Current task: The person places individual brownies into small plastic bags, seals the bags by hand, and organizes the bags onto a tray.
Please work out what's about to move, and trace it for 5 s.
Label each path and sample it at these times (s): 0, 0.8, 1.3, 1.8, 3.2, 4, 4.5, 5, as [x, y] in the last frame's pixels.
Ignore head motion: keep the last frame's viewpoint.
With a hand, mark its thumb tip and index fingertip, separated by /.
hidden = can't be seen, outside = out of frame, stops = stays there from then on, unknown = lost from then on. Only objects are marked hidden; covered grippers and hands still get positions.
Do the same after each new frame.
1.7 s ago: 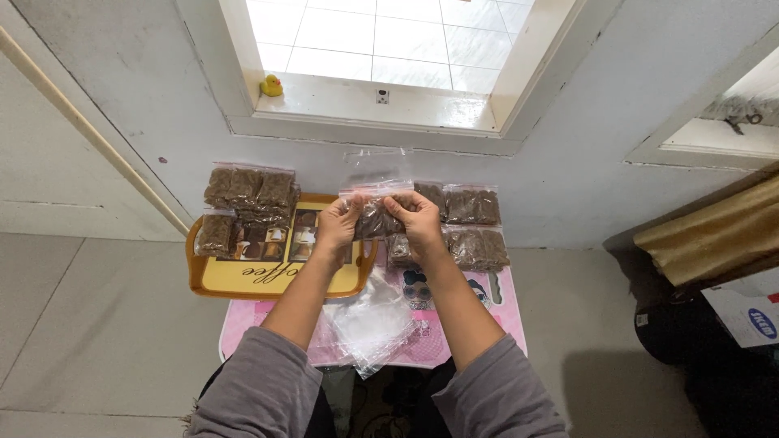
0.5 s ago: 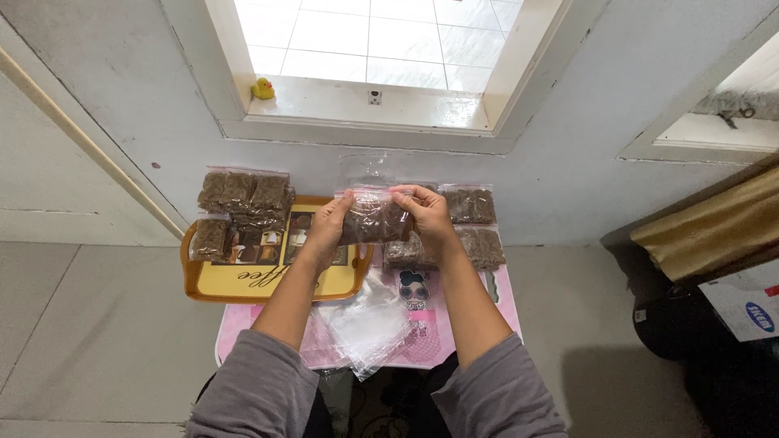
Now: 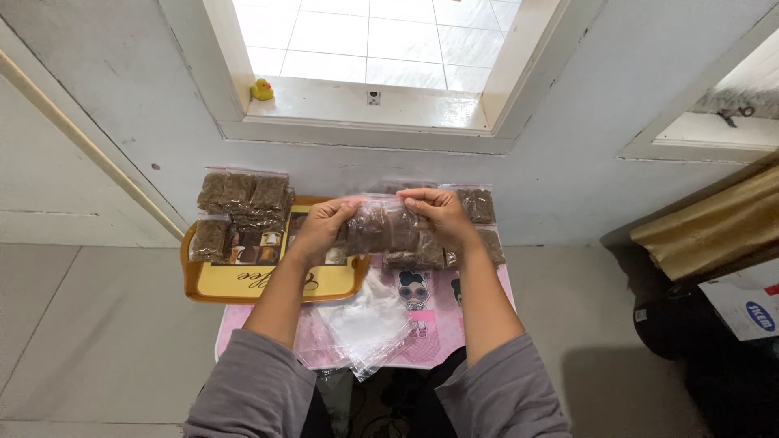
filled zip bag of brownies: [381, 225] [379, 228] [382, 223] [373, 219] [364, 211] [370, 217] [376, 214] [393, 216]
left hand: [357, 204]/[368, 201] [345, 205]/[342, 215] [345, 209]/[343, 216] [390, 205]/[379, 195] [373, 225]/[370, 209] [365, 211]/[364, 208] [363, 206]/[366, 208] [378, 206]/[380, 214]
right hand: [404, 203]/[401, 193] [423, 204]/[420, 210] [394, 220]/[395, 210] [375, 222]/[374, 204] [372, 231]/[375, 219] [381, 213]/[384, 209] [391, 208]/[394, 204] [409, 208]/[411, 205]

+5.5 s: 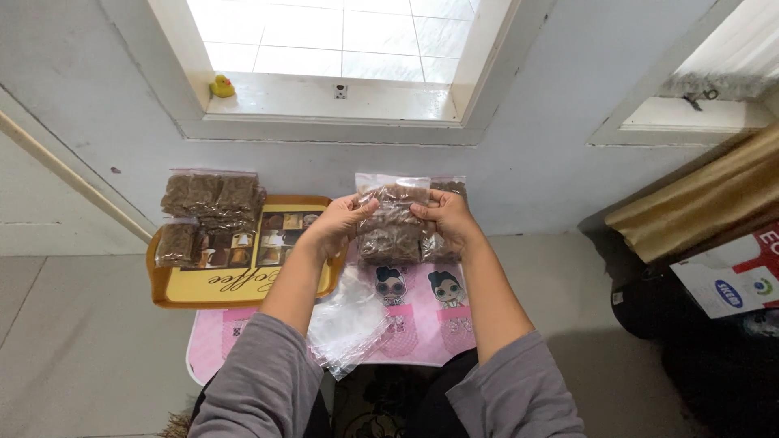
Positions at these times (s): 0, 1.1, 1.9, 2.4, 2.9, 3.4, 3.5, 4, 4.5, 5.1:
filled zip bag of brownies: [393, 206] [389, 233] [390, 235] stops
clear plastic zip bag: hidden hidden hidden hidden hidden hidden hidden hidden [351, 322] [334, 322]
left hand: [377, 200]/[378, 199] [383, 246]/[370, 234] [393, 288]/[389, 226] [389, 285]/[389, 228] [389, 273]/[388, 226] [393, 276]/[389, 224] [390, 274]/[386, 223] [397, 290]/[392, 225] [374, 252]/[354, 200] [285, 234]/[253, 194]
right hand: [410, 209]/[412, 194] [409, 238]/[417, 233] [405, 283]/[398, 226] [410, 269]/[398, 222] [402, 285]/[394, 231] [403, 275]/[397, 227] [405, 271]/[395, 228] [408, 284]/[404, 226] [413, 279]/[397, 226] [354, 322]/[347, 306]

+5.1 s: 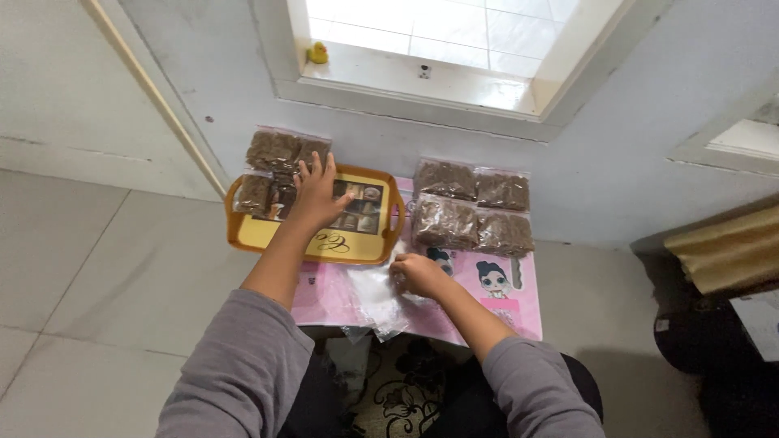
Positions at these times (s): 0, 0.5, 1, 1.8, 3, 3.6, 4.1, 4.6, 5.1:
clear plastic zip bag: [380, 290] [369, 251] [376, 211] [345, 190] [358, 133] [364, 123] [364, 118] [366, 120] [352, 144]
left hand: [353, 198]/[330, 156] [318, 200]/[301, 171] [342, 189]/[345, 182] [336, 185]/[331, 169] [436, 244]/[455, 256] [451, 262]/[444, 261] [455, 246]/[452, 251] [461, 273]/[463, 267] [457, 270]/[458, 265]
right hand: [398, 293]/[394, 277] [403, 249]/[400, 251] [409, 207]/[403, 206] [386, 193]/[381, 196] [378, 137]/[382, 137] [386, 125]/[389, 123] [388, 122]/[392, 120] [391, 125]/[395, 121] [375, 154]/[379, 148]

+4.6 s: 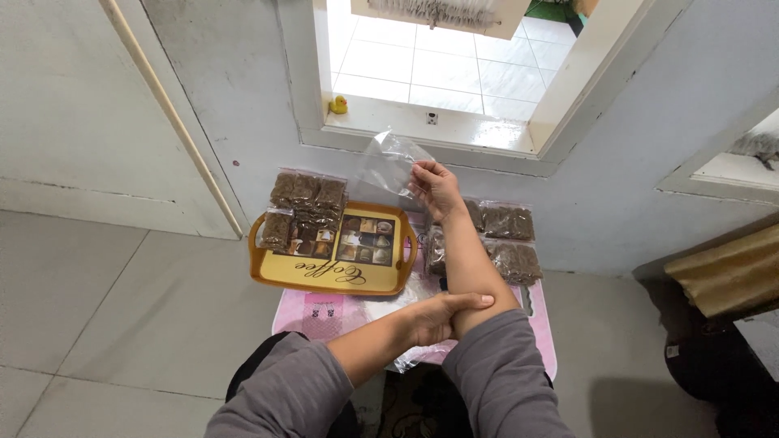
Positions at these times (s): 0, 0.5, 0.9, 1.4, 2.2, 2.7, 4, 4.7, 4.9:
clear plastic zip bag: [392, 164] [380, 185] [393, 184] [369, 219] [252, 205] [259, 210] [378, 224] [384, 235] [380, 232]
small brownie packet: [275, 230] [275, 230] [275, 230] [275, 230] [280, 237] [303, 222] [403, 221] [394, 224] [390, 222]
left hand: [490, 302]/[487, 297] [485, 300]/[482, 296] [485, 284]/[480, 288] [340, 198]/[337, 202] [229, 199]/[231, 197] [240, 196]/[242, 194] [358, 209]/[356, 203] [386, 218]/[379, 213] [382, 215]/[375, 212]
right hand: [413, 167]/[417, 164] [400, 194]/[403, 189] [416, 194]/[416, 186] [394, 214]/[389, 191] [281, 237]/[293, 233] [308, 229]/[316, 212] [415, 215]/[411, 209] [406, 223]/[400, 221] [405, 224]/[402, 219]

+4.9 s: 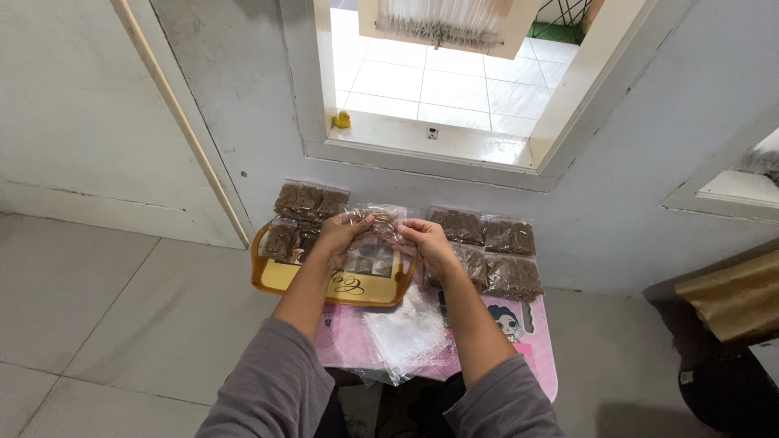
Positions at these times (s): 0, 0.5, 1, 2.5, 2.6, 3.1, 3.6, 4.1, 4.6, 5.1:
clear plastic zip bag: [374, 235] [377, 241] [382, 242] [267, 211] [268, 210] [259, 205] [274, 205] [319, 206] [299, 205] [278, 208]
small brownie packet: [381, 224] [376, 227] [370, 229] [238, 214] [237, 211] [230, 207] [247, 204] [295, 198] [281, 194] [258, 207]
short stack of brownie packets: [281, 243] [281, 243] [281, 243] [281, 243] [281, 243] [281, 239] [319, 249] [391, 240] [399, 239] [399, 239]
left hand: [375, 219]/[369, 216] [383, 229]/[372, 224] [383, 238]/[376, 227] [227, 201]/[241, 208] [222, 201]/[236, 208] [219, 198]/[229, 202] [238, 196]/[249, 201] [284, 194]/[291, 200] [267, 189]/[274, 194] [249, 199]/[255, 203]
right hand: [398, 228]/[395, 223] [391, 237]/[391, 229] [390, 231]/[394, 231] [307, 251]/[312, 247] [294, 253]/[297, 241] [264, 253]/[272, 235] [317, 269]/[311, 257] [386, 253]/[381, 239] [351, 242]/[354, 226] [338, 238]/[363, 214]

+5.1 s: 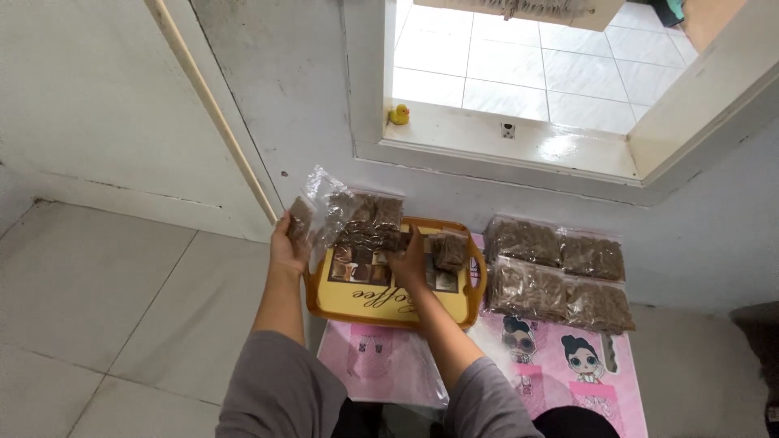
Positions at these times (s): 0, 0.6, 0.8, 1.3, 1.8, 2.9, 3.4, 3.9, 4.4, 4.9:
clear plastic zip bag: [320, 215] [358, 225] [371, 226] [396, 225] [370, 223] [423, 237] [443, 240] [461, 247] [459, 246] [461, 253]
small brownie packet: [301, 218] [342, 221] [355, 220] [376, 221] [352, 217] [406, 224] [414, 230] [435, 234] [439, 231] [448, 241]
small brownie packet: [450, 249] [450, 249] [450, 249] [450, 249] hidden [471, 249] [526, 242] [538, 243] [518, 244] [503, 253]
large stack of brownie packets: [368, 219] [381, 220] [393, 219] [413, 219] [422, 223] stops
left hand: [290, 205]/[296, 209] [335, 207]/[324, 216] [347, 207]/[343, 210] [365, 210]/[368, 213] [339, 208]/[344, 212] [391, 219]/[392, 227] [428, 221]/[422, 222] [450, 234]/[442, 230] [450, 231]/[443, 231] [452, 230]/[453, 234]
right hand: [386, 252]/[414, 222] [420, 222]/[415, 210] [434, 225]/[432, 219] [443, 216]/[449, 218] [459, 248]/[460, 247] [464, 256]/[471, 248] [518, 238]/[522, 230] [527, 236]/[527, 227] [522, 235]/[512, 230] [511, 244]/[501, 239]

